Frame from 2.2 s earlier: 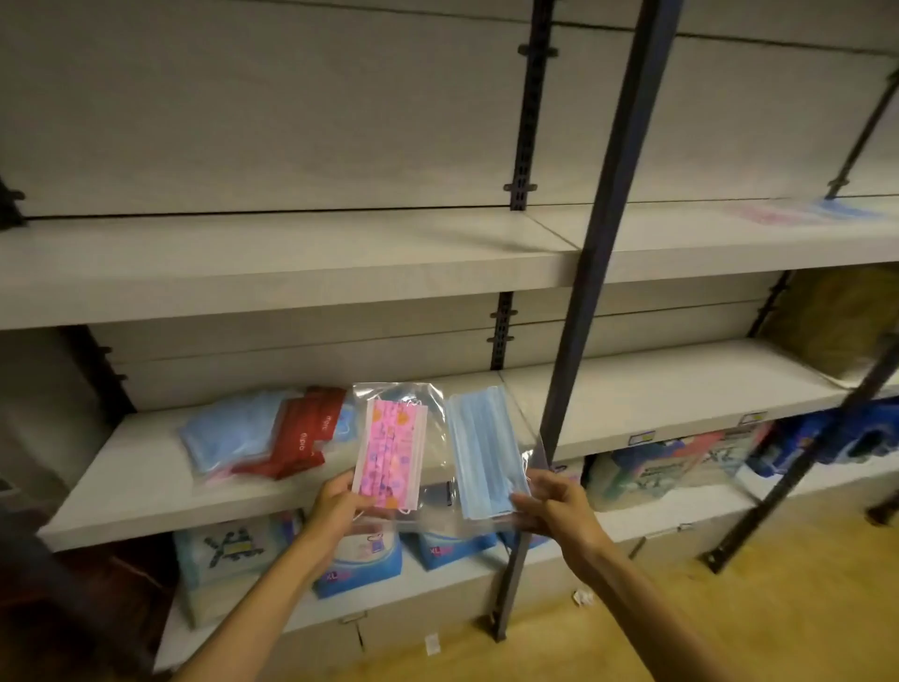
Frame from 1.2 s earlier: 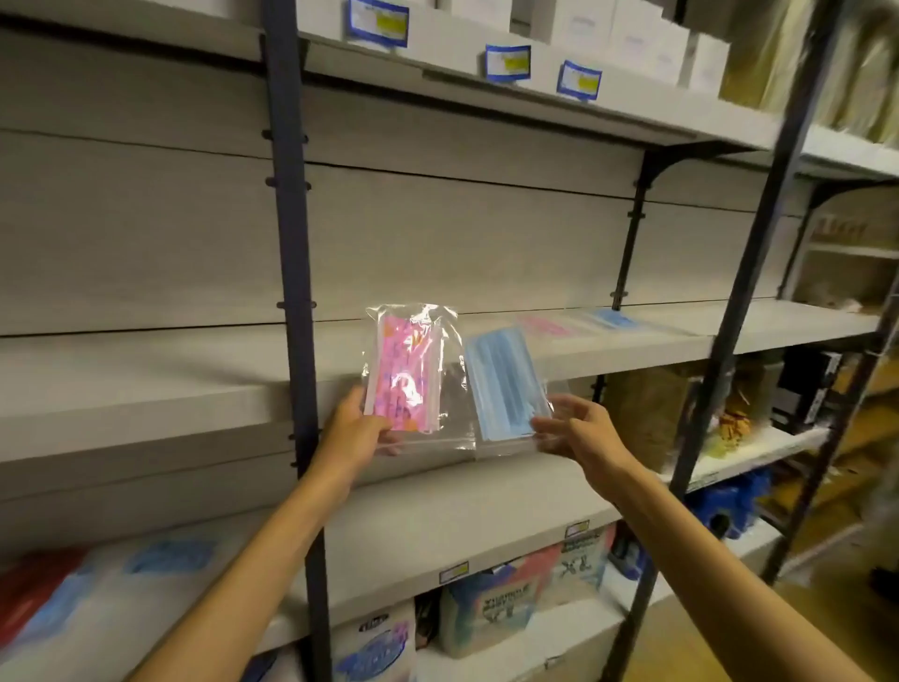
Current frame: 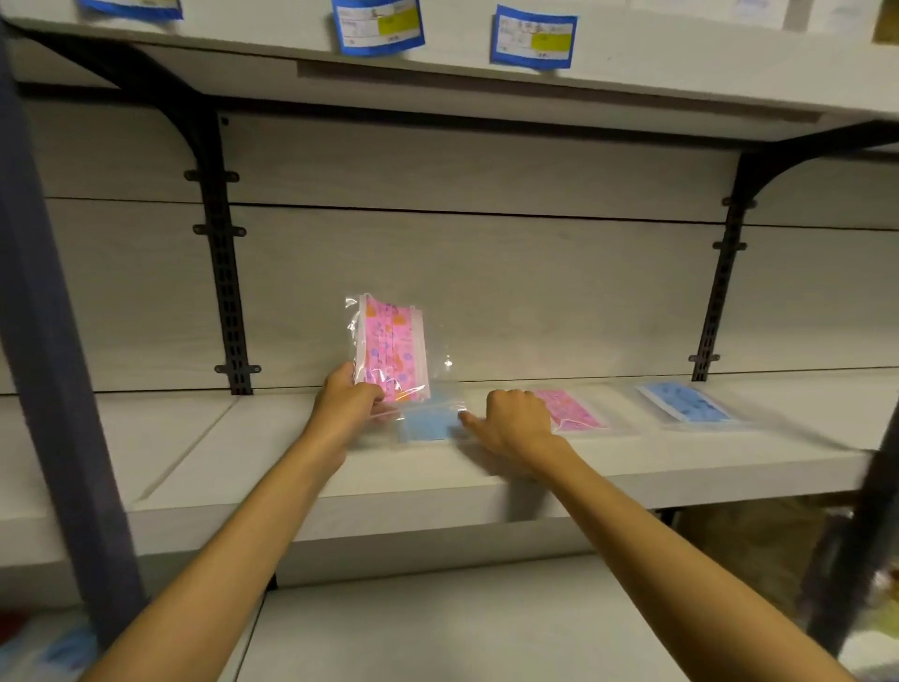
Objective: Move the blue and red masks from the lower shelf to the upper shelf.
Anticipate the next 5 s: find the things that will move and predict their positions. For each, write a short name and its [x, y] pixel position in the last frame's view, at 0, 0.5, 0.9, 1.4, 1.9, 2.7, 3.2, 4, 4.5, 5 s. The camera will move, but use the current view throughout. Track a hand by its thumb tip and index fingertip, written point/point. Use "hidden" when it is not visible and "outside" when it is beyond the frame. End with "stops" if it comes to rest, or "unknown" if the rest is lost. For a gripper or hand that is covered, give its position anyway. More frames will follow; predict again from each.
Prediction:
pink patterned mask in clear wrapper: [392, 350] [524, 378] [552, 399] stops
left hand: [372, 397]/[379, 377] [522, 403]/[522, 396] [560, 423]/[538, 405] [539, 399]/[529, 386] [378, 456]/[383, 427] outside outside outside outside outside
right hand: [465, 410]/[497, 420] [611, 389]/[606, 395] [614, 395]/[614, 396] [576, 404]/[574, 397] [419, 456]/[415, 442] outside outside outside outside outside

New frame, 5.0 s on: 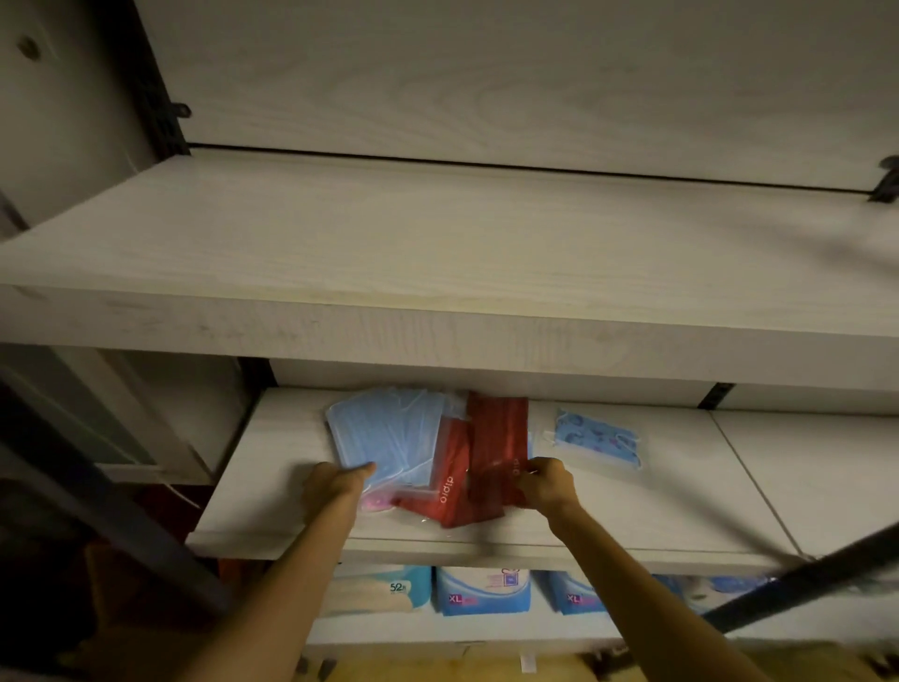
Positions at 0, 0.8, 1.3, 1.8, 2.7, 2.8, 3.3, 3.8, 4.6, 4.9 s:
light blue mask in clear wrapper: [368, 439] [379, 454] [468, 494] [721, 601] outside outside outside outside outside outside
red mask in clear wrapper: [497, 447] [510, 457] [637, 515] outside outside outside outside outside outside outside
left hand: [380, 460]/[349, 481] [372, 487]/[371, 474] [459, 560]/[466, 520] outside outside outside outside outside outside outside
right hand: [507, 474]/[511, 479] [545, 495]/[538, 481] [676, 576]/[662, 550] outside outside outside outside outside outside outside

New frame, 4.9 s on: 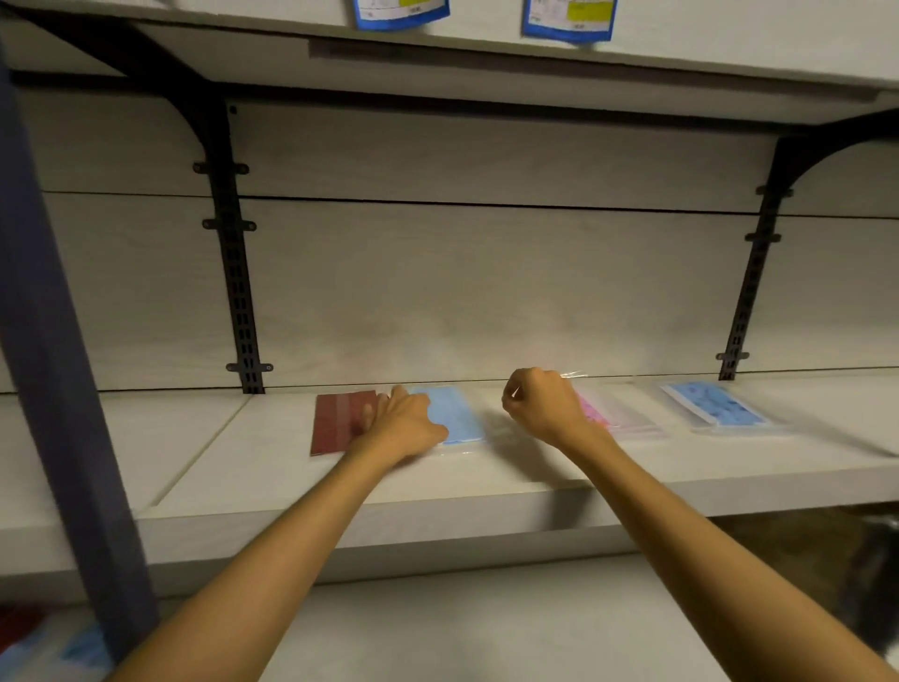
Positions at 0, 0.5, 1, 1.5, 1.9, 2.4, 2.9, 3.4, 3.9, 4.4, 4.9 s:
left hand: [441, 427]/[425, 403] [446, 403]/[433, 390] [323, 470]/[331, 438] outside outside outside outside outside outside outside outside
right hand: [512, 397]/[505, 398] [495, 407]/[492, 402] [367, 459]/[366, 448] outside outside outside outside outside outside outside outside

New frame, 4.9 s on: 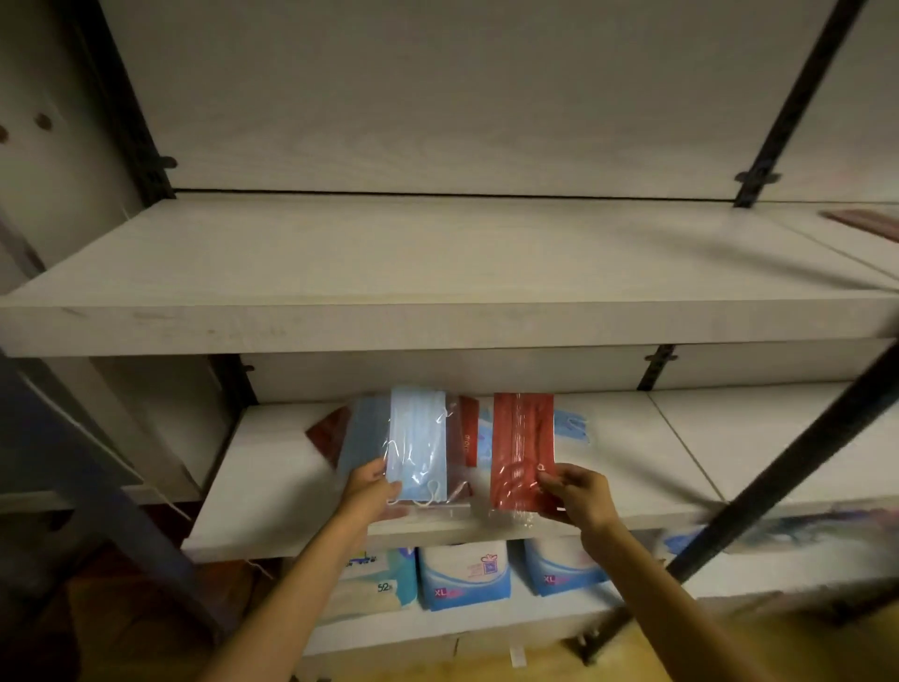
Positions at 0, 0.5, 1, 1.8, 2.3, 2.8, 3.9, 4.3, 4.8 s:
light blue mask in clear wrapper: [417, 446] [611, 505] outside outside outside outside outside stops
red mask in clear wrapper: [523, 451] [747, 541] outside outside outside outside stops
left hand: [397, 492]/[408, 469] [616, 571]/[622, 547] outside outside outside outside outside outside outside
right hand: [541, 479]/[538, 479] [795, 585]/[775, 577] outside outside outside outside outside outside outside

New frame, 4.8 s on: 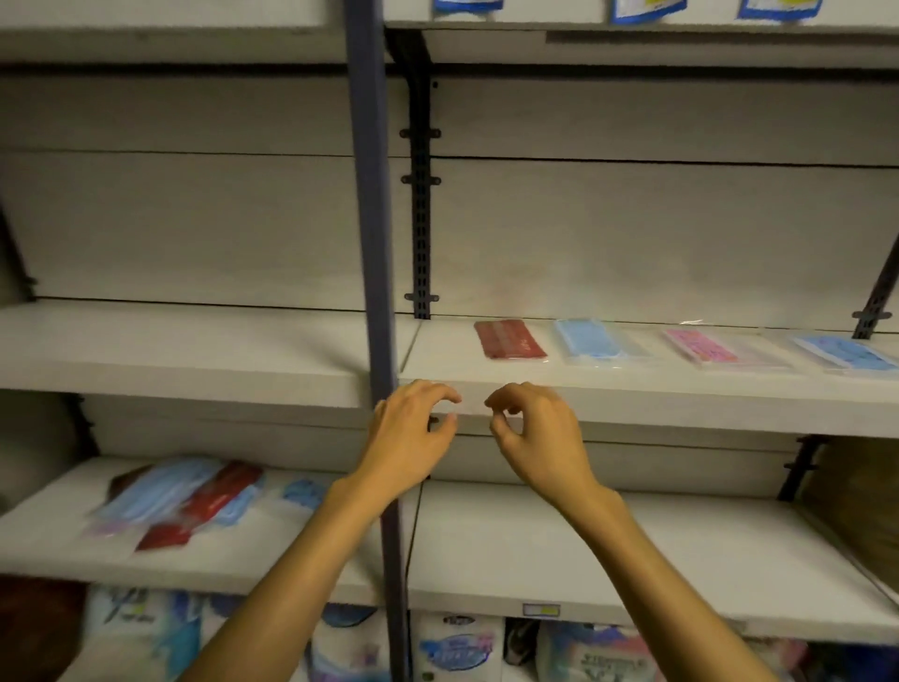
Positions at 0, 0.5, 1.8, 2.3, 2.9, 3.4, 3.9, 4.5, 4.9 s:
light blue mask in clear wrapper: [152, 494] [152, 494] [152, 494] [161, 491] [117, 496] [126, 492] [172, 498] [262, 543] [407, 499]
red mask in clear wrapper: [218, 494] [218, 494] [218, 494] [218, 494] [219, 490] [225, 491] [233, 504] [315, 571] [477, 525]
left hand: [452, 411]/[460, 396] [234, 511]/[249, 493] [82, 511]/[82, 510] [119, 507]/[97, 515] [73, 507]/[77, 506] [75, 513]/[90, 503] [114, 526]/[132, 515] [197, 594]/[217, 565] [351, 546]/[369, 516]
right hand: [498, 415]/[487, 405] [272, 508]/[273, 498] [152, 507]/[160, 505] [170, 519]/[179, 522] [189, 506]/[216, 516] [204, 524]/[207, 516] [211, 545]/[219, 536] [302, 643]/[308, 625] [473, 598]/[478, 582]

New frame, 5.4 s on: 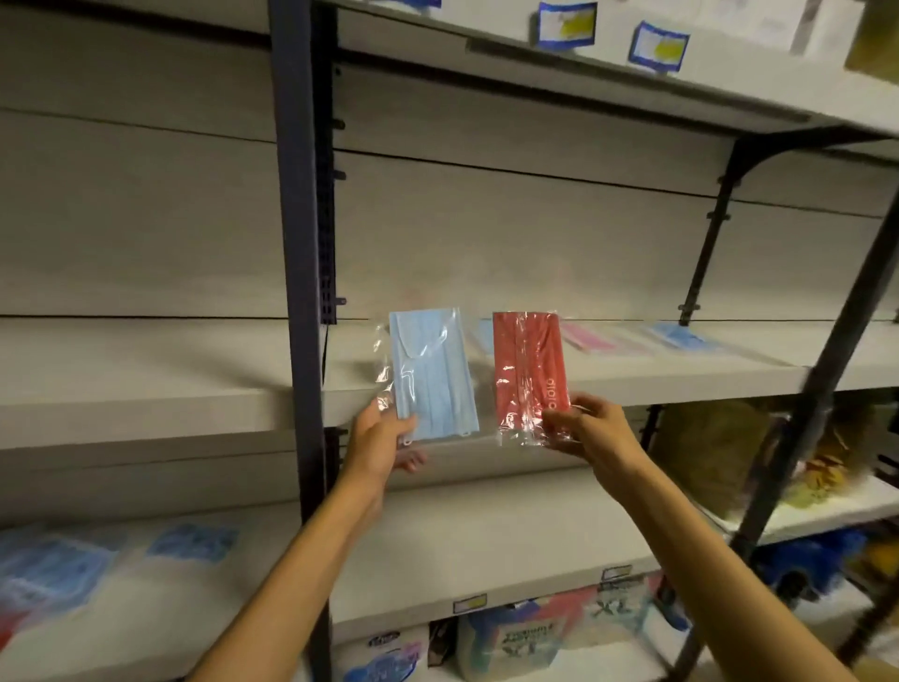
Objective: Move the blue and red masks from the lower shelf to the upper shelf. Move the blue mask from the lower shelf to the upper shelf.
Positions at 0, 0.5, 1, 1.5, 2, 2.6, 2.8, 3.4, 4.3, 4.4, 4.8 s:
light blue mask in clear wrapper: [433, 373] [394, 266] [397, 251] [470, 292] [512, 330] [507, 332] [507, 332] [507, 332] hidden hidden hidden
red mask in clear wrapper: [530, 375] [450, 325] [419, 340] [417, 336] [417, 336] [417, 336] [417, 336] [417, 336] [417, 336] [417, 336] hidden
left hand: [412, 419]/[415, 400] [387, 305]/[374, 292] [386, 291]/[387, 284] [454, 308]/[460, 302] [500, 337]/[490, 329] [517, 324]/[512, 317] [505, 338]/[501, 329] [286, 450]/[294, 426] outside outside outside
right hand: [544, 417]/[544, 409] [475, 340]/[476, 339] [440, 344]/[460, 347] [534, 315]/[522, 313] [566, 324]/[555, 320] [554, 327]/[544, 322] [529, 336]/[521, 330] [338, 450]/[335, 444] [62, 556]/[73, 539] [56, 551]/[65, 533] [46, 577]/[50, 567]

